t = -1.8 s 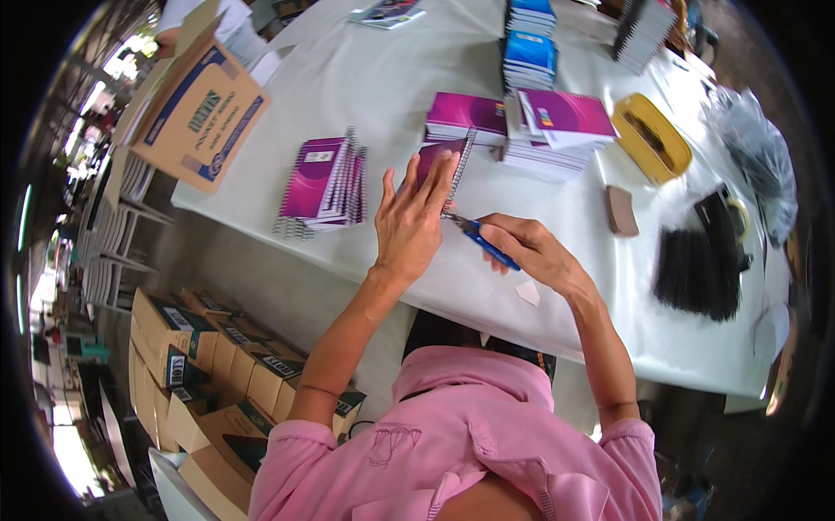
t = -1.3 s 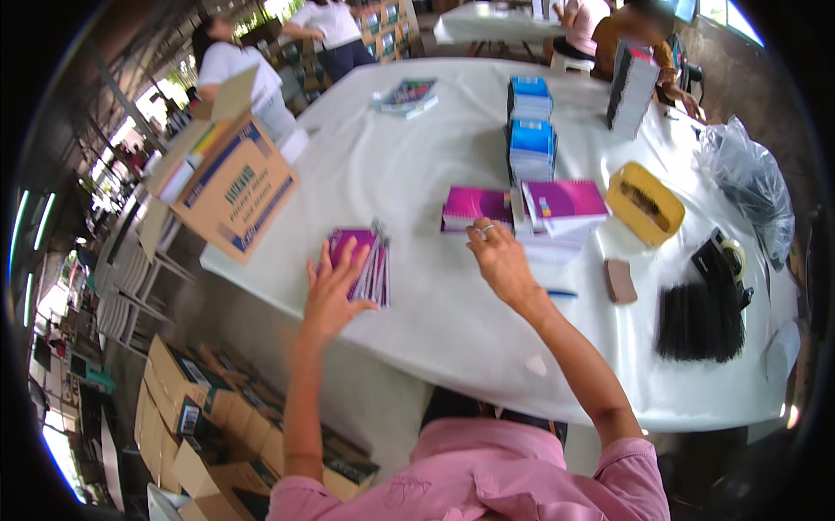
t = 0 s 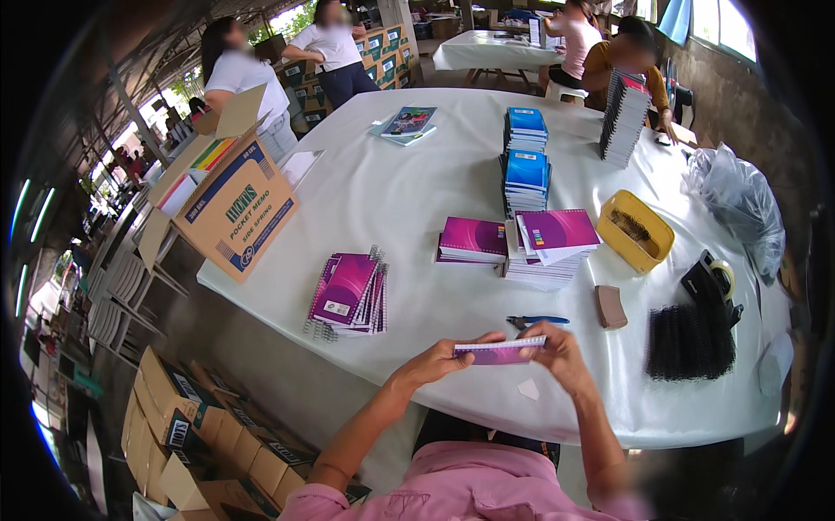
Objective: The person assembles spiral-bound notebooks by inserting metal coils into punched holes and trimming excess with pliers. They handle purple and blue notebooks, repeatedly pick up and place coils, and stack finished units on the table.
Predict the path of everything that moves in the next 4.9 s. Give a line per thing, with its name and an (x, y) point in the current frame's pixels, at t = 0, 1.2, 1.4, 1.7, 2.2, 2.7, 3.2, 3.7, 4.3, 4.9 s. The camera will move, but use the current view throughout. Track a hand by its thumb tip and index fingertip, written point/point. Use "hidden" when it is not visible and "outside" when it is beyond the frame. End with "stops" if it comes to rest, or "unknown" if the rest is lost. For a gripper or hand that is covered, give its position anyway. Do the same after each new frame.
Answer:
brown pad: (609, 306) (609, 306) (609, 306) (609, 306) (609, 306) (609, 306) (609, 306) (609, 306) (596, 307) (528, 345)
purple notebook: (498, 352) (495, 354) (494, 356) (493, 354) (493, 353) (494, 352) (494, 350) (492, 352) (463, 360) (475, 354)
black spiral coil: hidden hidden hidden (645, 326) (629, 331) (573, 344) (550, 351) (564, 358) (522, 377) (540, 371)
left hand: (482, 359)/(496, 337) (508, 361)/(525, 325) (510, 360)/(522, 324) (516, 357)/(521, 322) (516, 355)/(522, 321) (515, 355)/(527, 321) (516, 357)/(528, 322) (518, 360)/(529, 323) (483, 375)/(505, 348) (486, 369)/(497, 323)
right hand: (519, 348)/(525, 335) (631, 312)/(642, 310) (651, 309)/(656, 306) (654, 307)/(655, 305) (623, 310)/(622, 302) (557, 349)/(554, 331) (534, 359)/(531, 346) (534, 362)/(539, 345) (587, 333)/(575, 306) (533, 353)/(515, 340)

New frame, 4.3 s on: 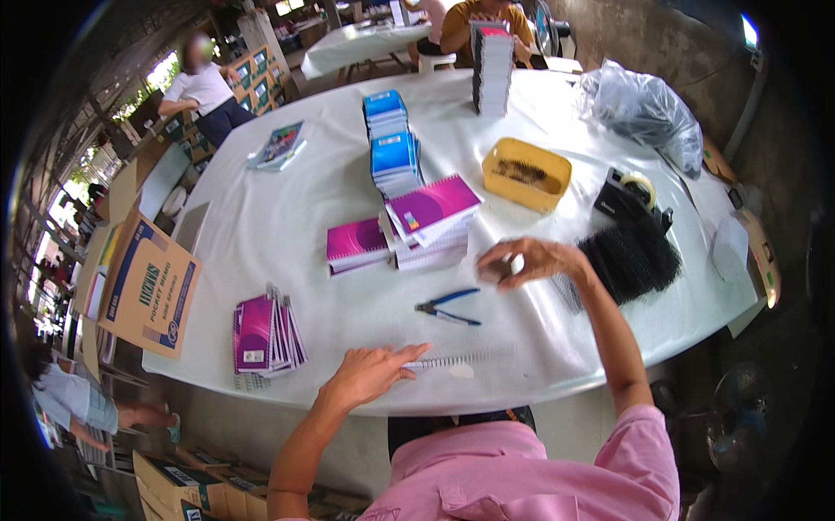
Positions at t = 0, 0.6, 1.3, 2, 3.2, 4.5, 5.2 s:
brown pad: (500, 267) (433, 333) (417, 326) (409, 316) (497, 256) (534, 278) (534, 278)
purple notebook: (381, 366) (391, 356) (392, 342) (395, 341) (381, 330) (271, 324) (256, 324)
black spiral coil: (451, 359) (468, 348) (446, 341) (422, 332) (380, 310) (275, 314) hidden
left hand: (411, 371)/(423, 337) (413, 365)/(406, 316) (413, 351)/(397, 316) (398, 338)/(349, 283) (368, 325)/(368, 304) (257, 343)/(257, 296) (244, 306)/(268, 308)
right hand: (502, 294)/(481, 272) (446, 337)/(427, 328) (434, 328)/(426, 318) (416, 317)/(412, 313) (475, 284)/(476, 264) (354, 324)/(343, 288) (269, 310)/(289, 301)

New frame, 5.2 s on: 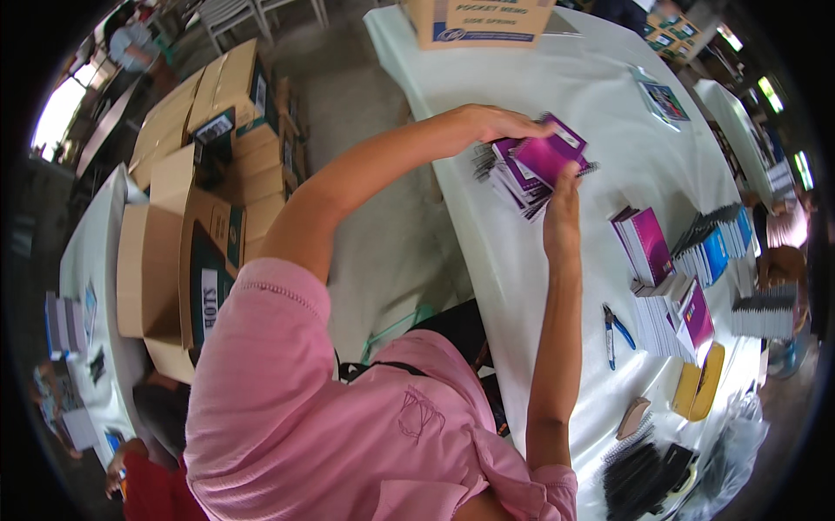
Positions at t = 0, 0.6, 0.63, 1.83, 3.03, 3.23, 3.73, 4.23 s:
purple notebook: (651, 242) (651, 242) (651, 242) (608, 298) (587, 317) stops
left hand: (554, 126)/(548, 148) (566, 177)/(573, 133) (568, 177)/(577, 135) (605, 293)/(632, 271) (604, 329)/(645, 273) (596, 347)/(626, 330) (597, 351)/(627, 337) (597, 350)/(626, 337)
right hand: (574, 165)/(566, 173) (559, 128)/(568, 112) (559, 128)/(567, 112) (594, 313)/(657, 292) (575, 328)/(590, 325) (580, 345)/(600, 333) (645, 416)/(644, 421) (638, 433)/(644, 435)

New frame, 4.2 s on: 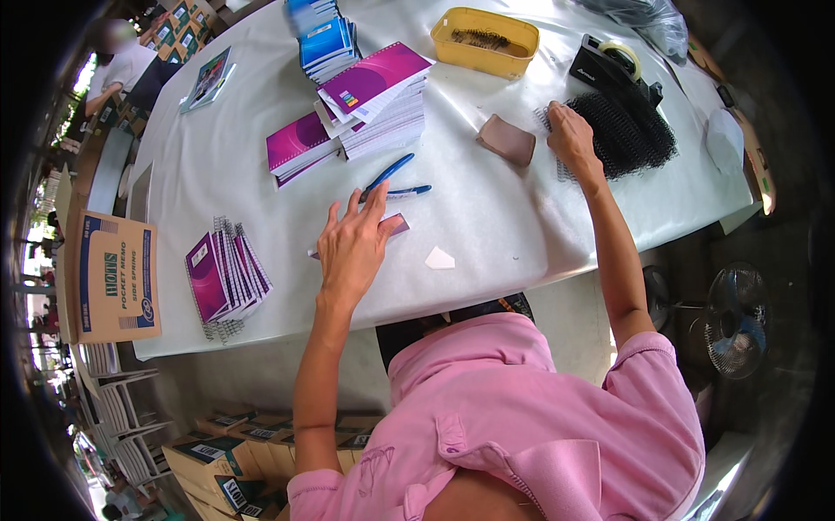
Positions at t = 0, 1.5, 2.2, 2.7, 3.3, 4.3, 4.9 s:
brown pad: (506, 139) (506, 139) (506, 139) (506, 139) (506, 139) (501, 142) (402, 226)
purple notebook: (361, 238) (351, 238) (354, 237) (354, 244) (356, 244) (373, 263) (371, 260)
black spiral coil: (549, 137) (428, 198) (450, 192) (435, 188) (446, 200) (446, 219) (445, 238)
left hand: (398, 221)/(386, 181) (394, 222)/(382, 183) (402, 225)/(392, 183) (403, 228)/(390, 196) (404, 231)/(395, 200) (402, 263)/(414, 216) (391, 263)/(375, 217)
right hand: (549, 127)/(552, 118) (421, 207)/(405, 202) (419, 215)/(412, 196) (411, 217)/(398, 206) (410, 223)/(399, 205) (532, 161)/(491, 127) (406, 240)/(395, 228)

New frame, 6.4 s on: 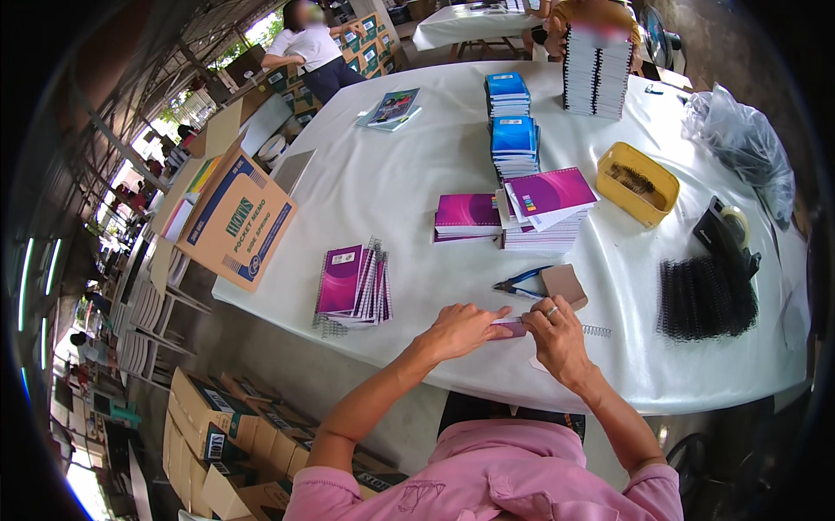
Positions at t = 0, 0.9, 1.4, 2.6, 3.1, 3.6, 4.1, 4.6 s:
brown pad: (565, 285) (565, 285) (560, 291) (522, 309) (516, 301) (512, 297) stops
purple notebook: (489, 330) (495, 332) (492, 334) (488, 322) (488, 313) stops
black spiral coil: (564, 326) (568, 325) (549, 330) (544, 328) (540, 317) (536, 318) (528, 315) (518, 313)
left hand: (509, 336)/(507, 308) (509, 338)/(509, 315) (518, 341)/(531, 306) (503, 332)/(496, 297) (503, 323)/(492, 287) (501, 322)/(496, 281) (495, 318)/(476, 250) (491, 311)/(448, 256)
right hand: (530, 326)/(529, 320) (537, 331)/(532, 322) (566, 324)/(561, 290) (531, 317)/(520, 311) (519, 307)/(516, 298) (515, 301)/(511, 297) stops

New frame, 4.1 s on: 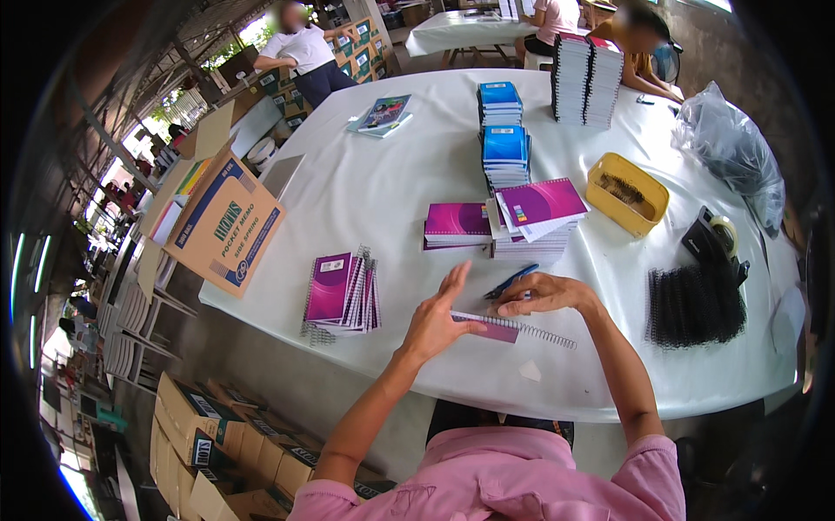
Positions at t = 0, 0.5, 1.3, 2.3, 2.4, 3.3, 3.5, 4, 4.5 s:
blue-handled pliers: (510, 283) (510, 283) (510, 283) (510, 283) (502, 295) (470, 337) (474, 339) (523, 313) (523, 313)
brown pad: (501, 309) (499, 306) (490, 307) (635, 295) stops
purple notebook: (480, 327) (480, 325) (487, 325) (452, 289) (459, 295) (464, 289) (449, 285) (333, 287) (331, 289)
black spiral coil: (517, 326) (506, 324) (504, 323) (452, 282) (461, 295) (467, 292) (457, 291) hidden hidden
left hand: (483, 328)/(464, 261) (479, 322)/(436, 266) (477, 319)/(449, 267) (436, 291)/(433, 260) (457, 319)/(451, 282) (447, 326)/(453, 284) (438, 317)/(444, 278) (355, 318)/(338, 271) (467, 249)/(452, 212)
right hand: (504, 311)/(500, 303) (501, 313)/(501, 304) (505, 303)/(493, 299) (523, 302)/(518, 278) (513, 301)/(504, 278) (478, 349)/(477, 339) (483, 332)/(481, 343) (530, 238)/(523, 218) (530, 235)/(517, 217)

